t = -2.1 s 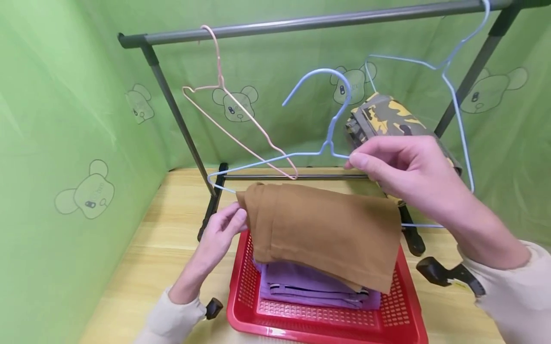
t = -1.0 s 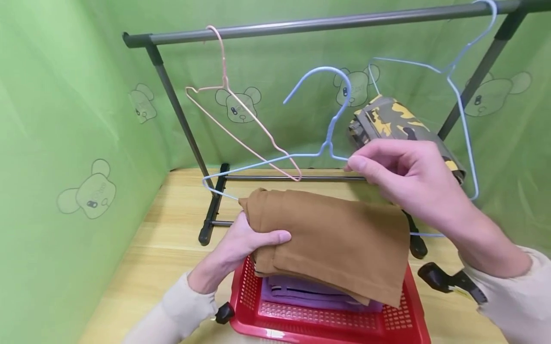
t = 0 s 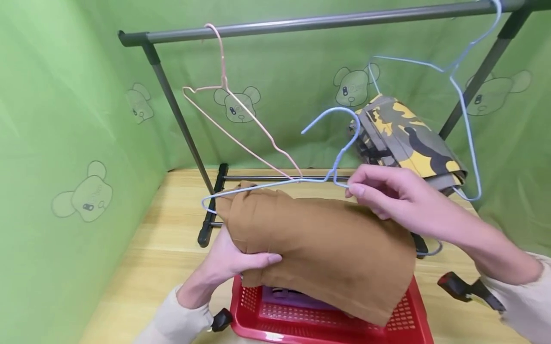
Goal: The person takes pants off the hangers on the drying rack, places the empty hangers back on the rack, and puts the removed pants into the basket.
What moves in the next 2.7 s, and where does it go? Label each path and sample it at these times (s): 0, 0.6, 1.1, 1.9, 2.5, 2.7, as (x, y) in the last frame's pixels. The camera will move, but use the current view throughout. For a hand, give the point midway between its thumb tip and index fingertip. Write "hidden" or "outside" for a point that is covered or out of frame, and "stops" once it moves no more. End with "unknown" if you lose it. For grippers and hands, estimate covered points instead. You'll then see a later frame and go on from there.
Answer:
brown pants: (320, 250) (334, 279) (315, 285) (308, 274) (307, 270) hidden
blue wire hanger: (332, 178) (324, 203) (339, 192) (390, 182) (358, 98) hidden
left hand: (293, 236) (301, 266) (275, 286) (276, 264) (285, 256) unknown
right hand: (364, 197) (360, 216) (373, 210) (423, 198) (383, 116) unknown

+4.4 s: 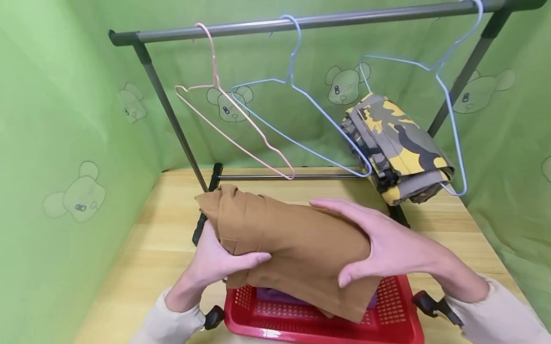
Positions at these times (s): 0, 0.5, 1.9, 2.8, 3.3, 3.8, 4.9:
brown pants: (293, 248) (297, 248) (319, 252) (317, 260) stops
left hand: (276, 231) (279, 230) (290, 221) (300, 237) (310, 258) (311, 257) unknown
right hand: (339, 237) (342, 248) (361, 221) (356, 233) (351, 243) (355, 246) unknown

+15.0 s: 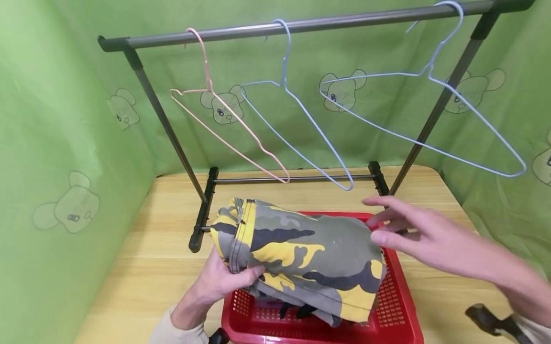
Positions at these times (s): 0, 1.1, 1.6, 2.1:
gray and yellow camouflage pants: (301, 260) (307, 245) (321, 258) (322, 244)
left hand: (281, 250) (282, 246) (270, 228) (279, 209)
right hand: (380, 217) (359, 239) (372, 223) (365, 210)

